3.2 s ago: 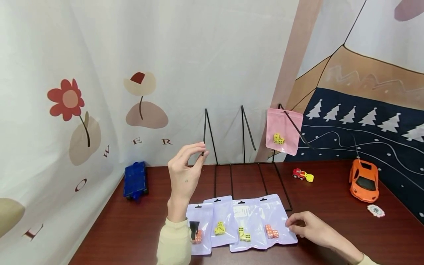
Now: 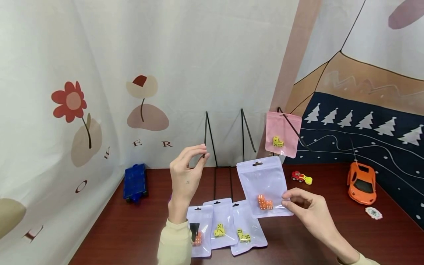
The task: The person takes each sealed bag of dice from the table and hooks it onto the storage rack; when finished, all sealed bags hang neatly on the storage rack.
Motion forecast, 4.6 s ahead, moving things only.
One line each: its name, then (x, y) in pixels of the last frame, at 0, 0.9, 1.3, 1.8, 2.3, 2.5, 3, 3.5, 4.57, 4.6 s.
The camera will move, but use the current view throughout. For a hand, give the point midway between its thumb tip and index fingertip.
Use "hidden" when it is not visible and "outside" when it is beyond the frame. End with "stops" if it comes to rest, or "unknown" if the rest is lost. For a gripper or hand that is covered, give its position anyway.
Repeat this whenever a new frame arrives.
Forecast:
lavender bag with orange dice: (264, 187) (261, 177) (259, 175) (257, 171) (257, 166) (256, 164) (254, 157) (253, 154) (248, 144) (248, 144)
right hand: (278, 200) (276, 192) (273, 189) (270, 186) (268, 180) (268, 178) (264, 172) (262, 167) (255, 157) (255, 156)

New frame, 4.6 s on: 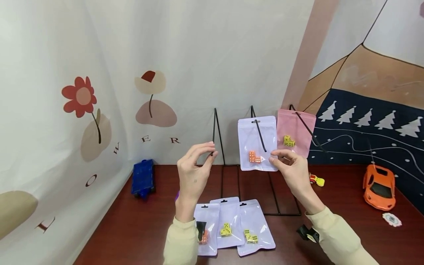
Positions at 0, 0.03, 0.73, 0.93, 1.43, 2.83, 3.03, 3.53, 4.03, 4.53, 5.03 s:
lavender bag with orange dice: (258, 144) (257, 143) (255, 137) (254, 134) (254, 131) (251, 126) stops
right hand: (264, 156) (264, 156) (263, 149) (263, 148) (262, 143) (267, 140) (267, 140) (260, 147) (257, 165) (261, 182) (263, 199)

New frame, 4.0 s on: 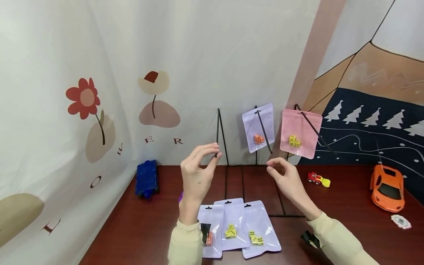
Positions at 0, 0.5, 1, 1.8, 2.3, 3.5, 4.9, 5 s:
lavender bag with yellow dice: (260, 229) (260, 229) (260, 229) (260, 229) (262, 230) (262, 225) (266, 214) (266, 211)
right hand: (262, 166) (266, 183) (268, 200) (264, 213) (265, 227) (266, 229) (271, 219) (272, 216)

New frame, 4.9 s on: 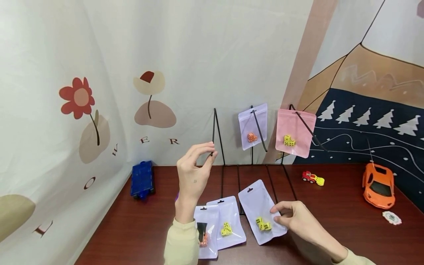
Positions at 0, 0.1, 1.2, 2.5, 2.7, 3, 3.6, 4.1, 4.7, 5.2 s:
lavender bag with yellow dice: (262, 212) (262, 209) (263, 192) (264, 184) (264, 184) (266, 185) (270, 180) (270, 178) (268, 175) (266, 170)
right hand: (267, 217) (268, 214) (271, 202) (276, 198) (277, 199) (279, 200) (282, 196) (282, 193) (278, 189) (276, 184)

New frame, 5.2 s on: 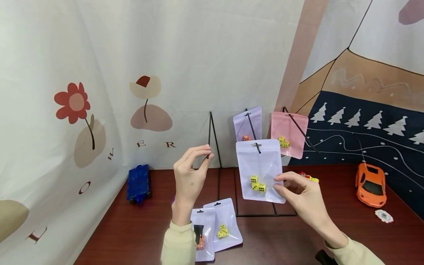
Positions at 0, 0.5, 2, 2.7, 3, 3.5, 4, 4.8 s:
lavender bag with yellow dice: (260, 171) (259, 165) (259, 153) (257, 147) (255, 146) (254, 141) (252, 138) (251, 134)
right hand: (270, 184) (267, 177) (264, 163) (261, 157) (260, 155) (257, 151) (257, 147) (257, 144)

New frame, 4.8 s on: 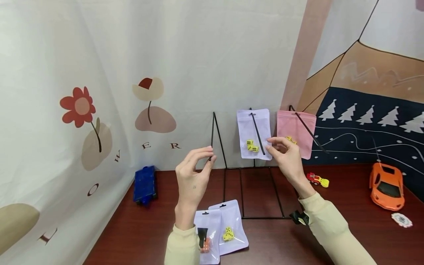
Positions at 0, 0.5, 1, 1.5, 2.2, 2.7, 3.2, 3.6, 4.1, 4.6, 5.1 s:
left hand: (209, 156) (209, 156) (209, 156) (209, 156) (207, 157) (207, 157) (206, 157) (199, 156) (192, 172) (185, 198) (185, 227)
right hand: (261, 144) (268, 141) (275, 140) (285, 142) (323, 151) (318, 154) (317, 153) stops

